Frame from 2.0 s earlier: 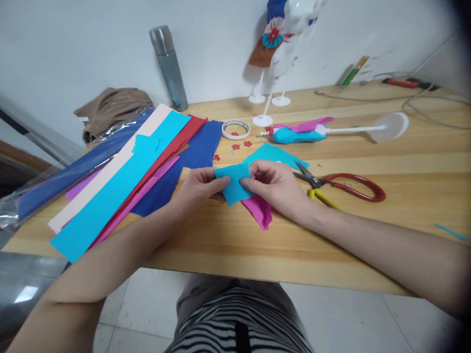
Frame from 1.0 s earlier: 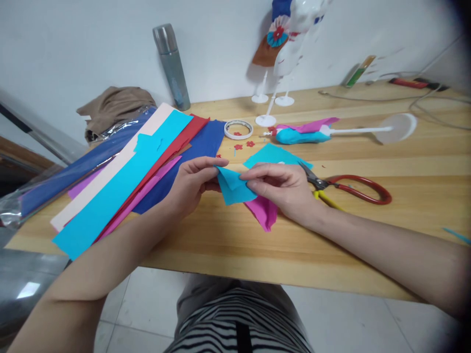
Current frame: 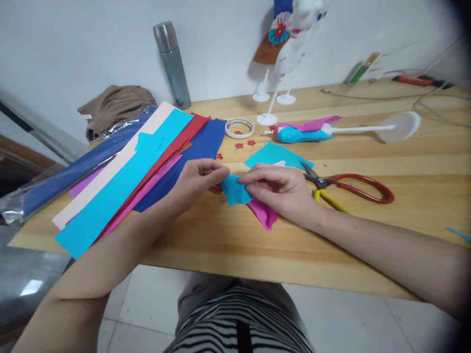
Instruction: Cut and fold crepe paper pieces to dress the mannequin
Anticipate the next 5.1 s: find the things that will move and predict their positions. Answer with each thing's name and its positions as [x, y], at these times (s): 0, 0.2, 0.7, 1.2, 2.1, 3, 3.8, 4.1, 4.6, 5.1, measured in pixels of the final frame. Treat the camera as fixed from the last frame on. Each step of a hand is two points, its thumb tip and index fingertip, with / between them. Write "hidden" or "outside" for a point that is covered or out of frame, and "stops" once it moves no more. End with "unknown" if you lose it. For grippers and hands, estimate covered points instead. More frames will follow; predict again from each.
small turquoise crepe paper piece: [235, 190] [236, 190] [240, 191] [240, 192] [238, 189] [239, 196] [241, 201] [240, 199] [241, 202] [239, 188]
left hand: [236, 165]/[228, 177] [241, 171]/[228, 183] [238, 171]/[227, 187] [242, 175]/[231, 189] [230, 176]/[232, 174] [239, 183]/[231, 183] [243, 185]/[237, 181] [242, 182]/[229, 191] [246, 186]/[231, 192] [236, 173]/[224, 182]
right hand: [242, 186]/[239, 189] [242, 186]/[239, 191] [250, 177]/[238, 180] [237, 179]/[257, 198] [238, 180]/[249, 191] [238, 186]/[244, 197] [233, 188]/[246, 196] [232, 188]/[243, 196] [230, 189]/[243, 198] [248, 166]/[255, 191]

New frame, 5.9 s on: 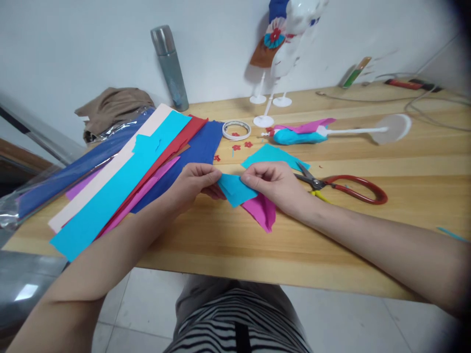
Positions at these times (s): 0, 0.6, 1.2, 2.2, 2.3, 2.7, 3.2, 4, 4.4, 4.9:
small turquoise crepe paper piece: [235, 189] [230, 178] [235, 177] [237, 193] [236, 194] [227, 206] [224, 209] stops
small magenta crepe paper piece: [261, 210] [261, 210] [261, 210] [261, 210] [261, 210] [261, 210] [261, 210] [224, 178] [228, 182] [228, 187]
left hand: [233, 173]/[222, 187] [224, 164]/[222, 180] [231, 166]/[225, 181] [234, 174]/[225, 189] [234, 174]/[223, 188] [227, 187]/[215, 195] [217, 180]/[219, 176] [235, 174]/[229, 178] [237, 174]/[232, 182] [237, 179]/[224, 190]
right hand: [232, 180]/[245, 189] [240, 185]/[225, 169] [240, 170]/[245, 185] [231, 184]/[241, 185] [230, 187]/[242, 188] [243, 187]/[249, 189] [267, 186]/[270, 189] [245, 183]/[237, 187] [231, 176]/[256, 174] [233, 178]/[242, 178]

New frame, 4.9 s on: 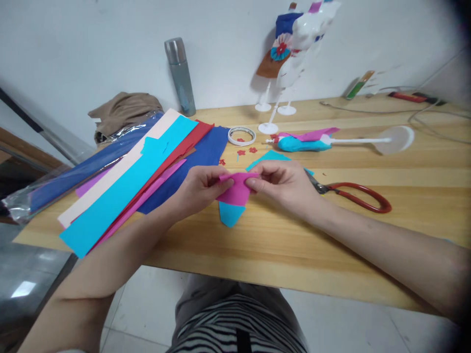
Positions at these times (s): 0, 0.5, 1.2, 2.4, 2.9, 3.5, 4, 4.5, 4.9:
small magenta crepe paper piece: [235, 189] [237, 183] [230, 186] [233, 180] [230, 183] [230, 179] [232, 184] stops
left hand: [244, 182]/[230, 192] [242, 182]/[233, 184] [228, 171]/[230, 167] [226, 170]/[227, 170] [227, 170]/[224, 171] [224, 162]/[222, 159] [230, 176]/[226, 161] [229, 162]/[228, 167] [234, 169]/[222, 180]
right hand: [239, 181]/[248, 182] [240, 175]/[250, 179] [245, 187]/[241, 187] [246, 181]/[248, 175] [246, 182]/[247, 181] [244, 183]/[245, 182] [242, 181]/[242, 188] [234, 189]/[247, 198] [243, 185]/[235, 189]

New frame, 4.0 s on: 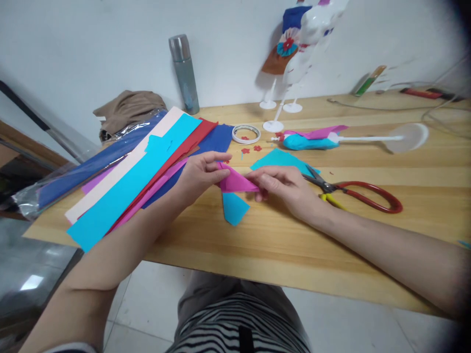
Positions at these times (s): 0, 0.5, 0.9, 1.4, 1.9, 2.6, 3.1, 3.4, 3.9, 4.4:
small magenta crepe paper piece: [236, 181] [236, 181] [234, 184] [240, 184] [236, 171] [238, 167] [240, 170] [240, 172] [239, 175] [240, 176]
left hand: [234, 173]/[230, 158] [234, 159]/[233, 164] [239, 167]/[227, 177] [246, 170]/[232, 180] [237, 165]/[223, 178] [235, 169]/[236, 176] [239, 169]/[237, 177] [238, 161]/[244, 178] [245, 175]/[242, 176] [245, 175]/[241, 174]
right hand: [247, 179]/[246, 186] [239, 187]/[251, 196] [248, 182]/[239, 186] [240, 188]/[256, 199] [251, 181]/[253, 158] [243, 176]/[255, 182] [245, 174]/[258, 180] [243, 175]/[258, 182] [241, 180]/[255, 184] [248, 178]/[252, 167]

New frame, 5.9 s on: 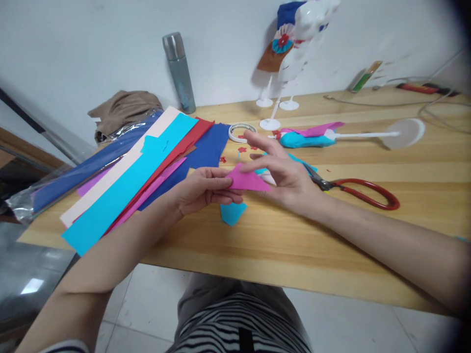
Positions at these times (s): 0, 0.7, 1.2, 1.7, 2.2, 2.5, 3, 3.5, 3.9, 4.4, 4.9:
small magenta crepe paper piece: [247, 179] [248, 183] [248, 185] [245, 181] [245, 174] [250, 166] [242, 178] [240, 183] [245, 180] [240, 166] [236, 171]
left hand: [241, 183]/[241, 182] [221, 165]/[222, 166] [223, 167]/[223, 169] [234, 169]/[228, 187] [239, 181]/[230, 188] [219, 177]/[221, 177] [235, 165]/[233, 177] [239, 175]/[230, 181] [245, 182]/[240, 168] [245, 184]/[237, 178] [237, 167]/[235, 172]

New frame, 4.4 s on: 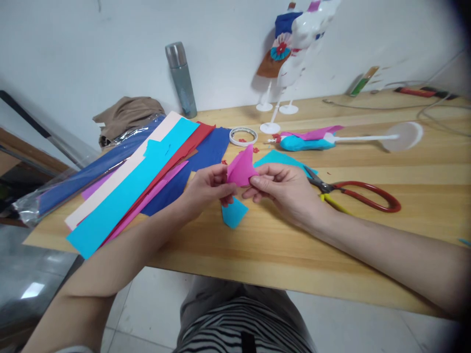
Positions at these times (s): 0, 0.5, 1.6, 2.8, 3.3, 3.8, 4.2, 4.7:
small magenta crepe paper piece: [241, 169] [237, 174] [240, 187] [231, 188] stops
left hand: [247, 187]/[239, 181] [239, 170]/[237, 175] [236, 173]/[237, 172] [231, 167]/[229, 175] [227, 158]/[229, 171] [234, 166]/[224, 183] [233, 164]/[220, 185] [236, 166]/[220, 185]
right hand: [242, 181]/[249, 181] [240, 184]/[248, 186] [247, 178]/[248, 175] [244, 190]/[239, 200] [241, 190]/[239, 195] [243, 192]/[238, 197] [244, 197]/[233, 185] [245, 192]/[239, 182]

